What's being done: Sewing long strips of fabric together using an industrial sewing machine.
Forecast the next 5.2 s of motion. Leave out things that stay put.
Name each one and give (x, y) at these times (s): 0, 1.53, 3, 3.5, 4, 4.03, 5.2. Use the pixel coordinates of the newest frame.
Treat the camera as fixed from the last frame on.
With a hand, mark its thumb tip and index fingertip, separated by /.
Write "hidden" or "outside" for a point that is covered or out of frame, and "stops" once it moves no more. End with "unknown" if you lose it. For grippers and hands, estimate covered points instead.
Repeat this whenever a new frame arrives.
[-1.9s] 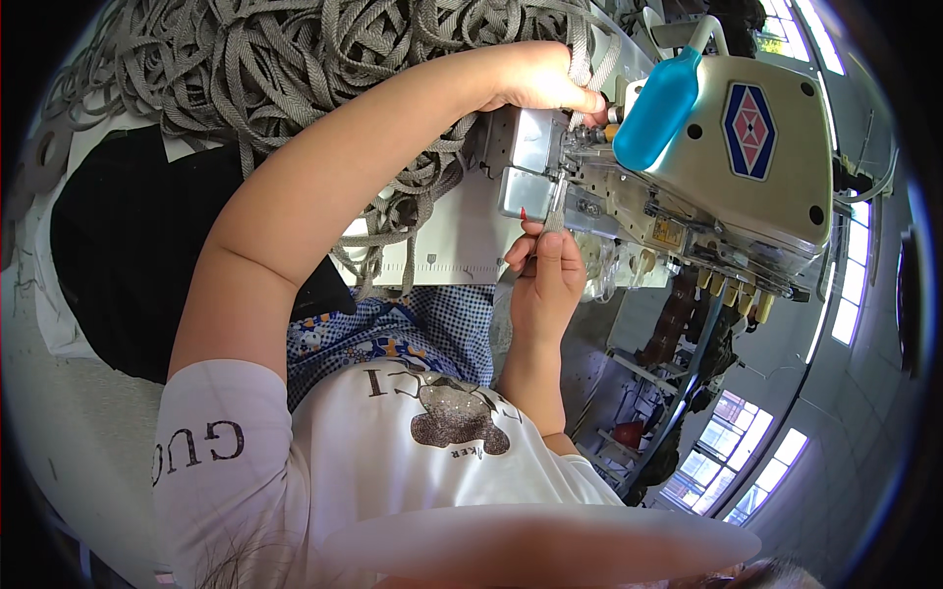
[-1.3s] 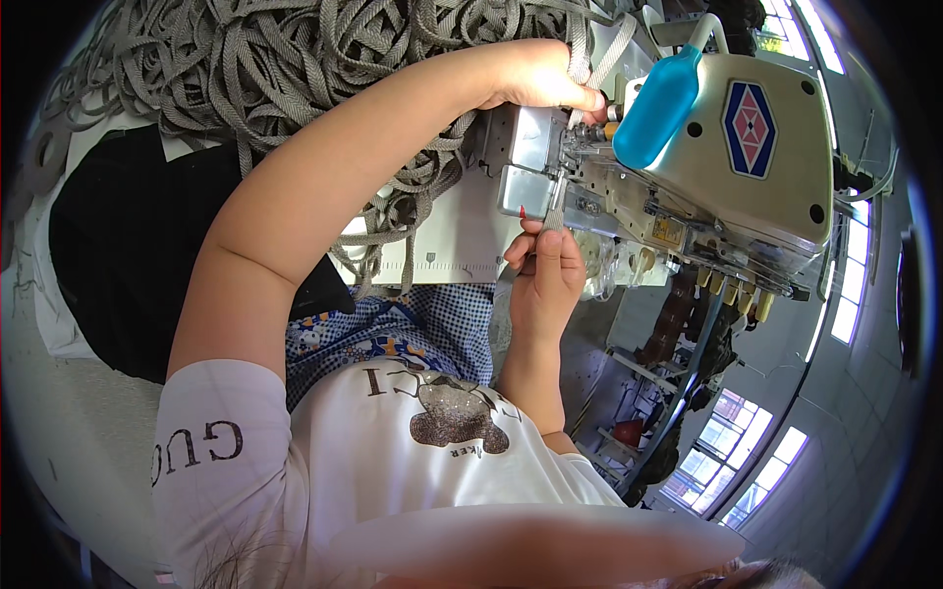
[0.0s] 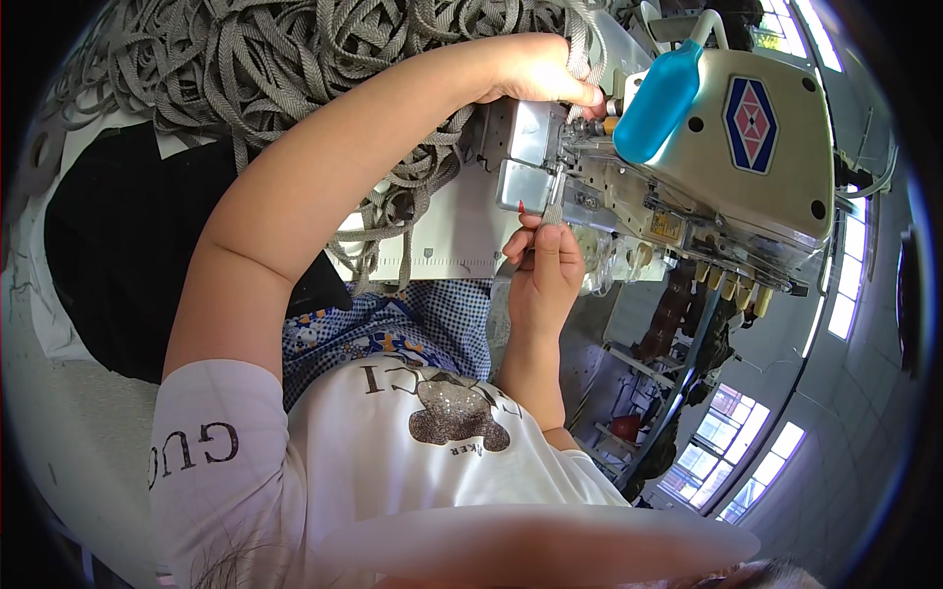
left hand: (603, 101)/(594, 112) (604, 102)/(594, 118) (600, 110)/(593, 104) (584, 96)/(583, 83) (577, 68)/(571, 57) (576, 67)/(570, 56) (574, 43)/(551, 64)

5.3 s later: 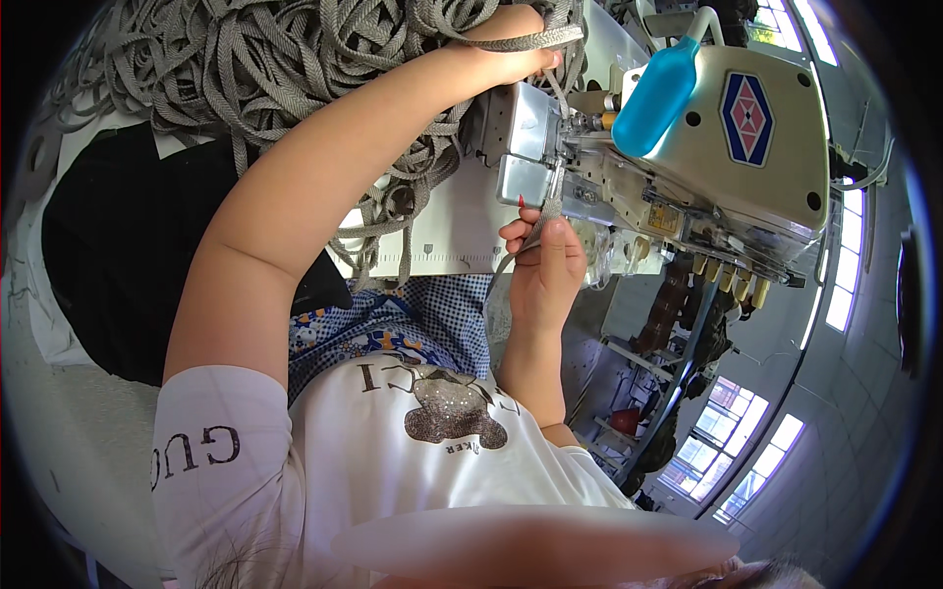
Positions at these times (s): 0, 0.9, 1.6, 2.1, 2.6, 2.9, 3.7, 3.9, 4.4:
long grey fabric strip: (553, 205) (553, 203) (554, 205) (553, 203) (553, 206) (555, 203) (532, 198) (547, 201) (551, 206)
left hand: (570, 38)/(546, 57) (594, 76)/(585, 78) (588, 82)/(584, 78) (601, 69)/(609, 73) (587, 89)/(582, 91) (599, 94)/(588, 97) (566, 90)/(571, 85) (583, 97)/(580, 98) (594, 90)/(583, 99)

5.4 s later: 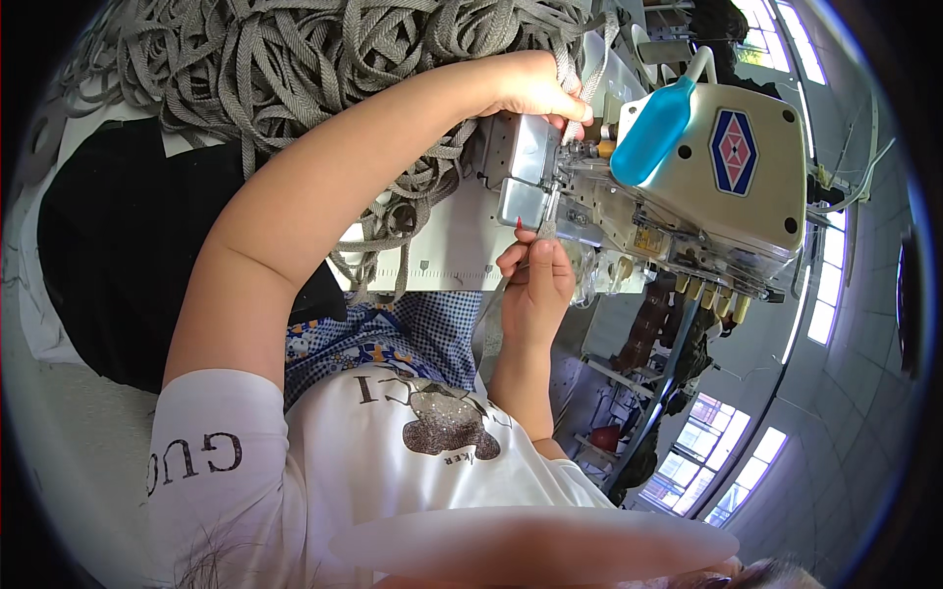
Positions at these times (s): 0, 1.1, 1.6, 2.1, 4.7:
left hand: (591, 116)/(581, 125) (592, 120)/(582, 125) (597, 117)/(585, 123) (599, 101)/(602, 111) (592, 104)/(545, 114)

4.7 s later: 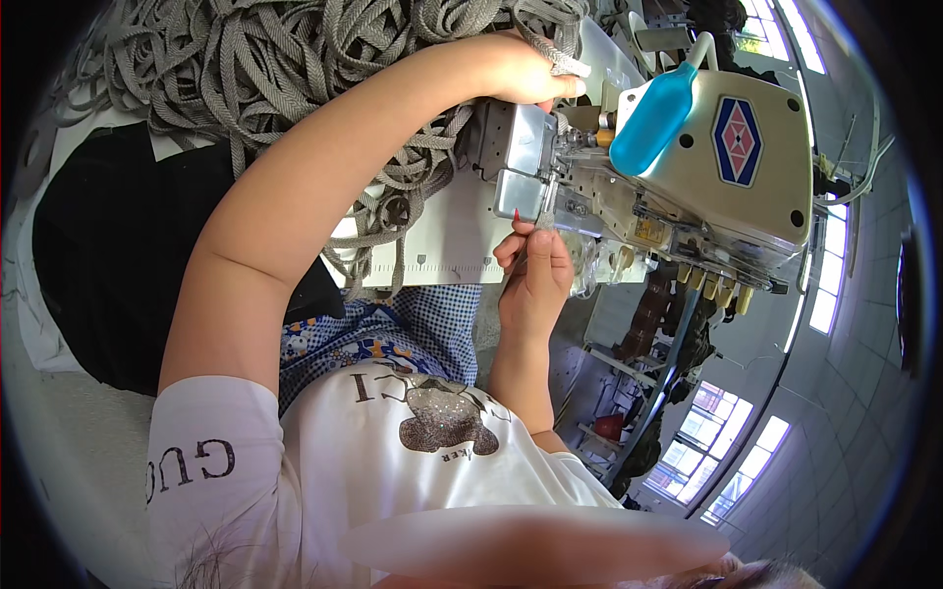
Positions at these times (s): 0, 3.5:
left hand: (589, 91)/(540, 102) (597, 102)/(592, 112)

